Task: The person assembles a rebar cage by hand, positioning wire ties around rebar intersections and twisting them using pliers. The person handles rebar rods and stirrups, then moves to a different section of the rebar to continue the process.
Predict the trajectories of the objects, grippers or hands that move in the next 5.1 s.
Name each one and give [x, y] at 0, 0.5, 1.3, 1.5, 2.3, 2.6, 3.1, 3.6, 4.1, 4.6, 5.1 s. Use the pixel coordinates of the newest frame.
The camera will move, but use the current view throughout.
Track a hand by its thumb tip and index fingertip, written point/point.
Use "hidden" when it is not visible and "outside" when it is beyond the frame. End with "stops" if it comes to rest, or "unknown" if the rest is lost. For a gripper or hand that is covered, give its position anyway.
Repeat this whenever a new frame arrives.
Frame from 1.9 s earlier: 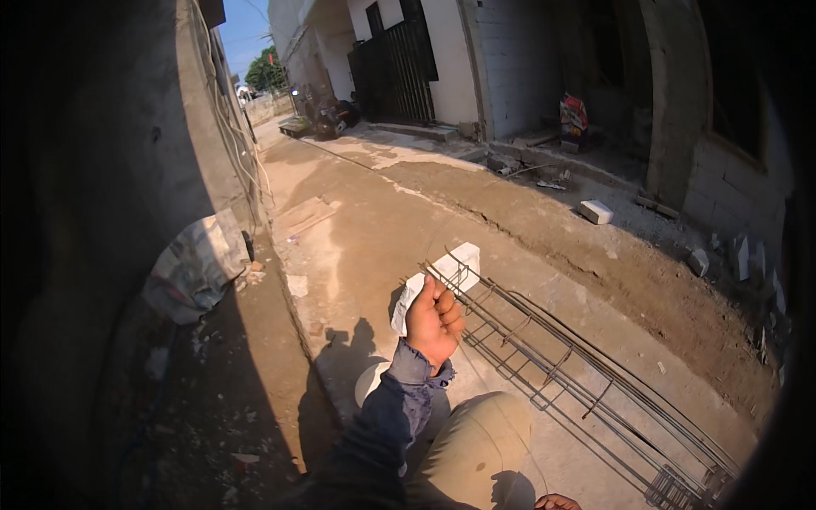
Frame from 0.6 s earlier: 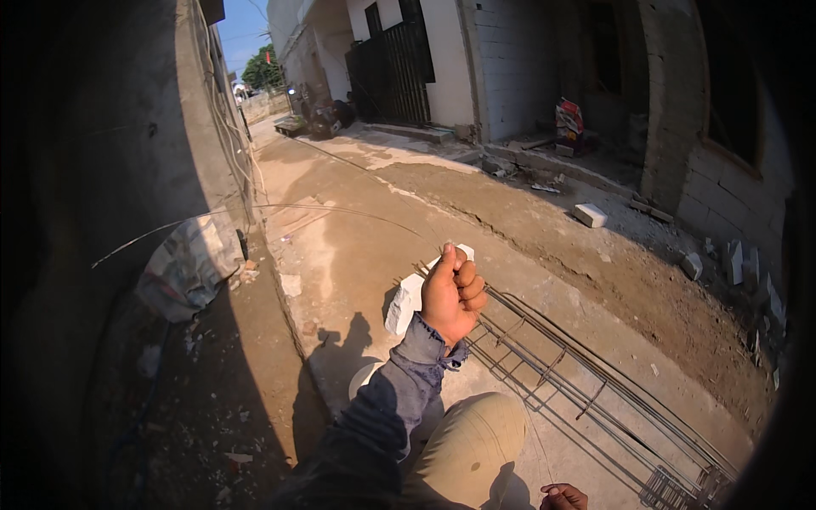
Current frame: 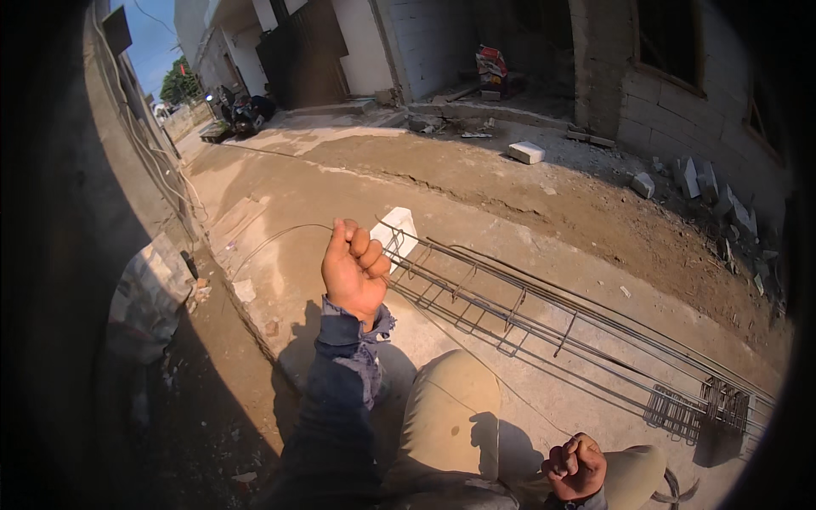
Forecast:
thin tie wire strand: [459, 344] [464, 402] [487, 378] [471, 398] [464, 382] [444, 403] [460, 399] [516, 386] [434, 448] [483, 387] [514, 388]
left hand: [337, 219]/[350, 236] [330, 229]/[337, 250] [351, 233]/[349, 255] [348, 235]/[351, 252] [381, 237]/[386, 253] [380, 239]/[379, 258] [361, 235]/[362, 254] [343, 234]/[339, 252] [322, 226]/[323, 246] [308, 229]/[301, 238] [321, 225]/[327, 228]
right hand: [587, 449]/[576, 443] [563, 487]/[543, 497] [563, 451]/[554, 457] [528, 477]/[522, 481] [513, 460]/[506, 458] [518, 483]/[500, 484] [529, 478]/[526, 474] [626, 458]/[611, 466] [565, 506]/[555, 508] [593, 479]/[586, 478] [638, 474]/[621, 474]

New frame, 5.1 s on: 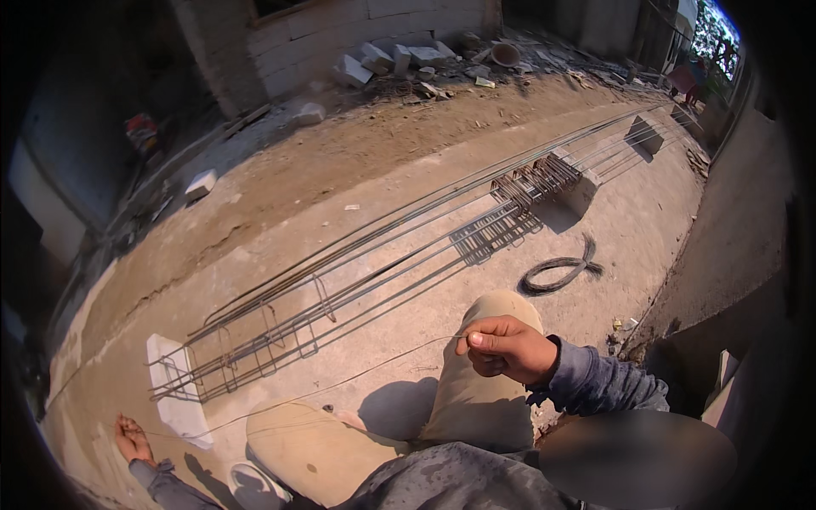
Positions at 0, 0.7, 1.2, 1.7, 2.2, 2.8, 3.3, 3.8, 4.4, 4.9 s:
thin tie wire strand: [303, 395] [294, 391] [314, 408] [317, 490] [332, 370] [390, 331] [385, 364] [428, 373] [366, 352] [326, 336]
left hand: [114, 417]/[119, 415] [113, 423]/[120, 416] [114, 421]/[120, 415] [108, 421]/[112, 413] [124, 378]/[133, 369] [421, 362]/[428, 363] [441, 401]/[446, 389] [424, 381]/[411, 351] [425, 400]/[421, 376] [314, 342]/[309, 321]
right hand: [477, 355]/[461, 370] [463, 360]/[462, 357] [493, 347]/[480, 370] [488, 425]/[484, 426] [526, 265]/[522, 263] [351, 272]/[329, 274] [564, 69]/[538, 40] unknown

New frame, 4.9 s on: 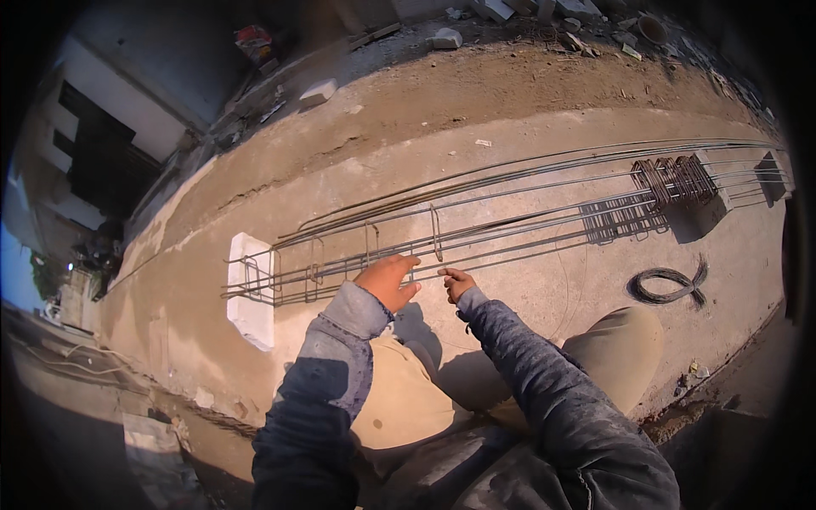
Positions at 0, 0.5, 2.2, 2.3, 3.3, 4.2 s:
thin tie wire strand: [427, 274] [433, 263] [439, 259] [438, 260] [440, 268] [443, 267]
left hand: [418, 285]/[418, 260] [416, 250]/[422, 238] [428, 249]/[430, 244] [429, 250]/[430, 245] [436, 237]/[436, 220] [437, 247]/[441, 243]
right hand: [447, 275]/[440, 270] [444, 270]/[444, 266] [435, 264]/[439, 255] [436, 263]/[439, 254] [442, 265]/[440, 269] [444, 266]/[442, 267]

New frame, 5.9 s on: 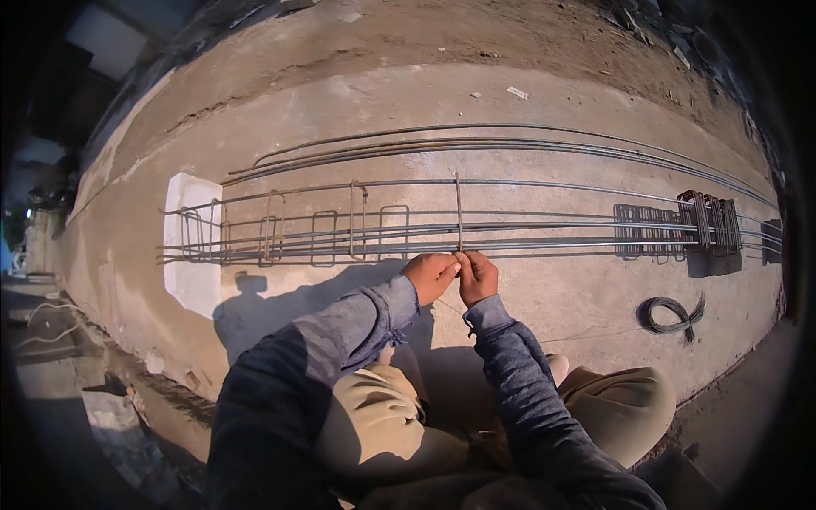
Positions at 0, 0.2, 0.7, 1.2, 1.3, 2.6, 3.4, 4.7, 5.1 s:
thin tie wire strand: [455, 261] [458, 263] [455, 261] [448, 260] [448, 252] [434, 253] [441, 257] [470, 288] [465, 292]
left hand: [459, 266]/[459, 267] [458, 266]/[458, 265] [449, 262]/[449, 261] [444, 252]/[430, 257] [444, 235]/[427, 243] [432, 242]/[431, 247] [440, 254]/[442, 249] [461, 249]/[466, 243] [457, 258]/[463, 252]
right hand: [459, 255]/[457, 256] [461, 254]/[459, 258] [460, 257]/[458, 256] [456, 255]/[456, 255] [453, 255]/[454, 256] [443, 256]/[444, 257] [444, 257]/[445, 258] [470, 255]/[479, 252] [485, 247]/[479, 252]

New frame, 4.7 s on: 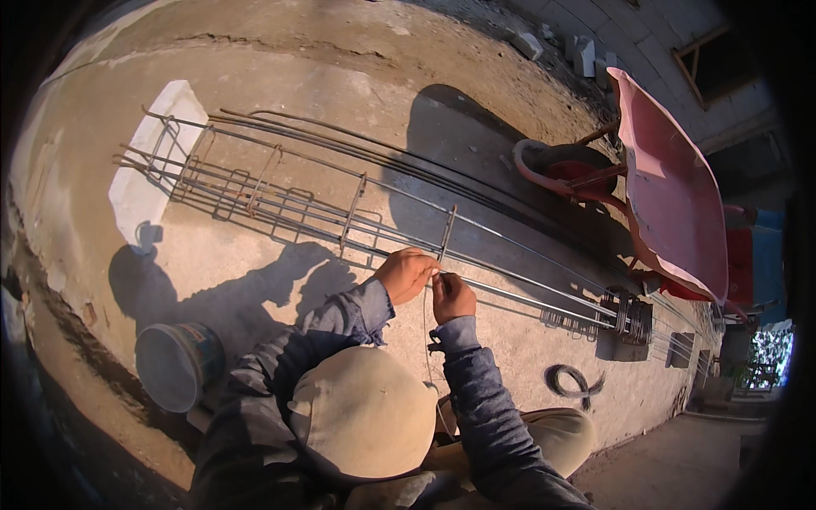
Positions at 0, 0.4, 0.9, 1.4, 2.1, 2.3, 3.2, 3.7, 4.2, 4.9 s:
thin tie wire strand: [426, 306] [419, 309] [438, 293] [435, 272] [440, 271] [441, 268] hidden hidden hidden [413, 283]
dark metal pliers: hidden hidden hidden hidden [282, 361] [282, 361] [278, 295] [279, 237] [494, 334] [459, 287]
left hand: [431, 270]/[436, 266] [425, 276]/[433, 272] [420, 302]/[432, 297] [334, 318]/[342, 313] [466, 508]/[482, 491] outside/[485, 506] [279, 314]/[267, 299] [283, 280]/[266, 260] [516, 320]/[494, 303] [434, 300]/[405, 283]
right hand: [435, 278]/[441, 278] [446, 275]/[437, 278] [440, 267]/[449, 274] [436, 276]/[440, 272] [447, 257]/[439, 263] [440, 264]/[442, 270] [422, 261]/[420, 265] [418, 310]/[419, 276] [480, 344]/[491, 311] [457, 332]/[459, 315]

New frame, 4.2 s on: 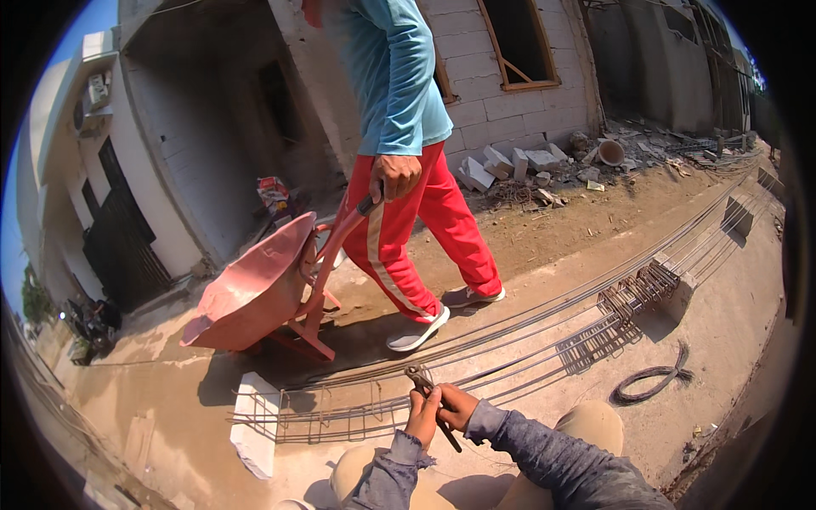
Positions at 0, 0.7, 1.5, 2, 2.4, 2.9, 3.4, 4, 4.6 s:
dark metal pliers: [431, 403] [451, 401] [458, 416] [462, 418] [456, 421] [458, 418] [453, 423] [463, 411] [463, 424]
left hand: [434, 389]/[434, 391] [452, 419]/[436, 423] [455, 423]/[457, 433] [452, 412]/[457, 433] [455, 409]/[452, 421] [464, 408]/[467, 414] [463, 402]/[462, 411] [468, 402]/[470, 410] [458, 399]/[463, 408]
right hand: [436, 413]/[427, 394] [466, 425]/[463, 415] [460, 431]/[463, 430] [463, 429]/[471, 426] [460, 433]/[459, 428] [459, 447]/[464, 439] [459, 440]/[450, 442] [474, 449]/[482, 445] [472, 434]/[462, 445]

